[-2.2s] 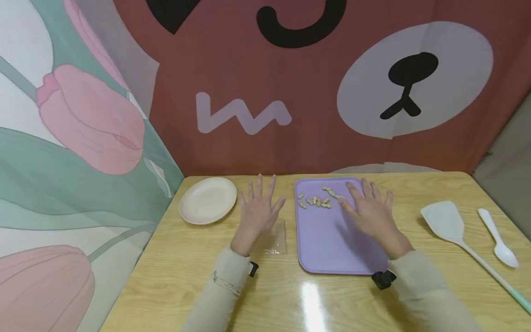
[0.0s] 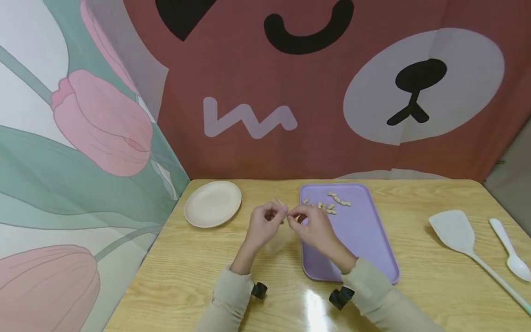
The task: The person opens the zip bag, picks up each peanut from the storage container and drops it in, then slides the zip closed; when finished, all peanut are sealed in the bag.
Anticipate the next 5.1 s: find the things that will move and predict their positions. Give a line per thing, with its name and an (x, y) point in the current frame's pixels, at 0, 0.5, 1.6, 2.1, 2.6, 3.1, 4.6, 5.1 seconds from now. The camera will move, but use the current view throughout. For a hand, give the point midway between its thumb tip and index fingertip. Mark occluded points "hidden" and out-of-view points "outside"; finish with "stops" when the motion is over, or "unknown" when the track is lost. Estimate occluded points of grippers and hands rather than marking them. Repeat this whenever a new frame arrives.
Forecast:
peanut in shell: (346, 204) (346, 204) (346, 204) (346, 204) (346, 204) (346, 204) (342, 202) (306, 186)
right hand: (291, 218) (290, 215) (304, 214) (305, 214) (304, 213) (309, 212) (347, 202) (308, 188)

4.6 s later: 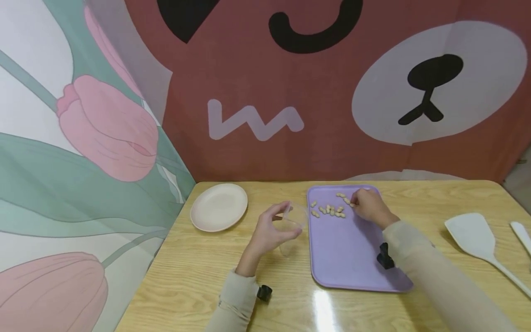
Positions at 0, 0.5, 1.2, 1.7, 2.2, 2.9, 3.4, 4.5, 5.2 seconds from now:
peanut in shell: (352, 205) (314, 189) (292, 209) (292, 207) hidden hidden hidden hidden hidden
peanut in shell: (341, 216) (341, 216) (341, 216) (341, 216) (341, 216) (336, 215) (337, 211) (290, 207) hidden
right hand: (356, 205) (316, 192) (296, 212) (298, 210) (328, 199) (338, 216) (338, 212) (294, 211) (300, 200)

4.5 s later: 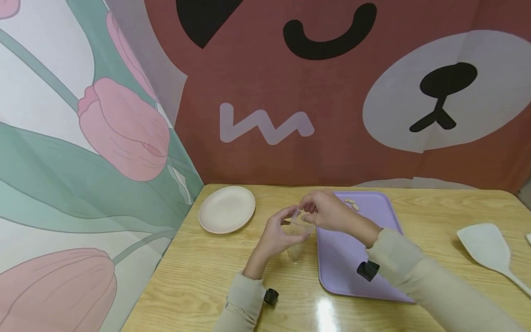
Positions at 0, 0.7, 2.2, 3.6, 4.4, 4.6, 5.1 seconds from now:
peanut in shell: hidden hidden (322, 214) (295, 212) hidden hidden hidden
right hand: (303, 215) (309, 204) (323, 211) (298, 214) (357, 199) (357, 207) (360, 209)

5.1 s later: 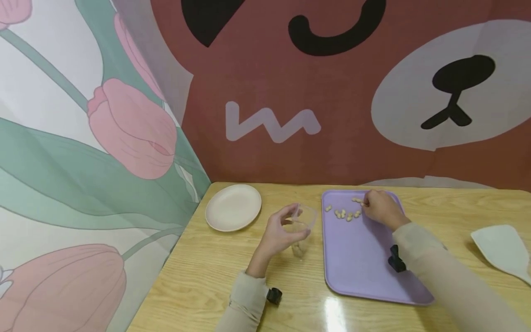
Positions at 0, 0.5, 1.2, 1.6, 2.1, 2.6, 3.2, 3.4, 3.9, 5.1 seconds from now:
peanut in shell: (363, 205) (345, 194) (302, 210) (301, 211) hidden hidden hidden hidden hidden hidden
peanut in shell: (357, 200) (357, 200) (357, 200) (357, 200) hidden hidden (355, 200) (355, 200) (348, 188) (301, 210)
right hand: (368, 208) (349, 198) (306, 213) (305, 213) (314, 200) (352, 189) (358, 200) (359, 201) (351, 190) (305, 212)

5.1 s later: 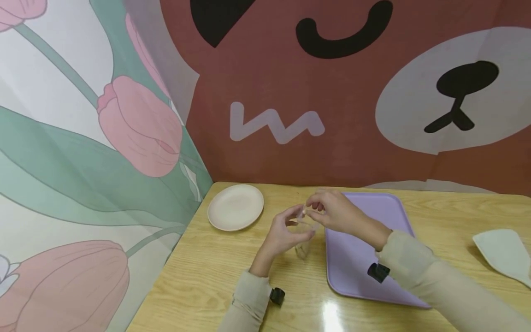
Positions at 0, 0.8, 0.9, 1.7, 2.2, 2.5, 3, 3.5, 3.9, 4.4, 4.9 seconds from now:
peanut in shell: (360, 216) (360, 216) (360, 216) (358, 216) (357, 215) (348, 201) (311, 204) (306, 210) hidden hidden hidden
right hand: (308, 211) (334, 195) (340, 196) (360, 217) (360, 216) (350, 203) (315, 208) (308, 213) (307, 213) (327, 202) (351, 216)

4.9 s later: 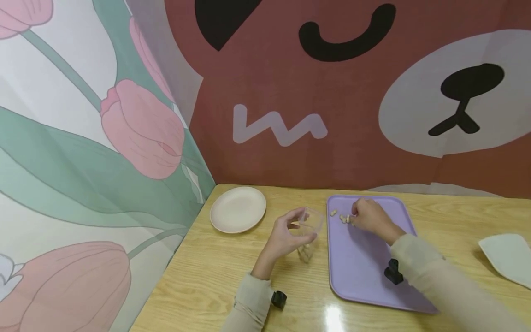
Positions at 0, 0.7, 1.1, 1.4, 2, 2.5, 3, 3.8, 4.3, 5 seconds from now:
peanut in shell: (353, 222) (351, 219) (358, 215) (348, 203) (314, 211) (307, 213) hidden hidden hidden hidden
right hand: (354, 219) (355, 221) (359, 217) (347, 205) (316, 215) (309, 215) (324, 204) (351, 215) stops

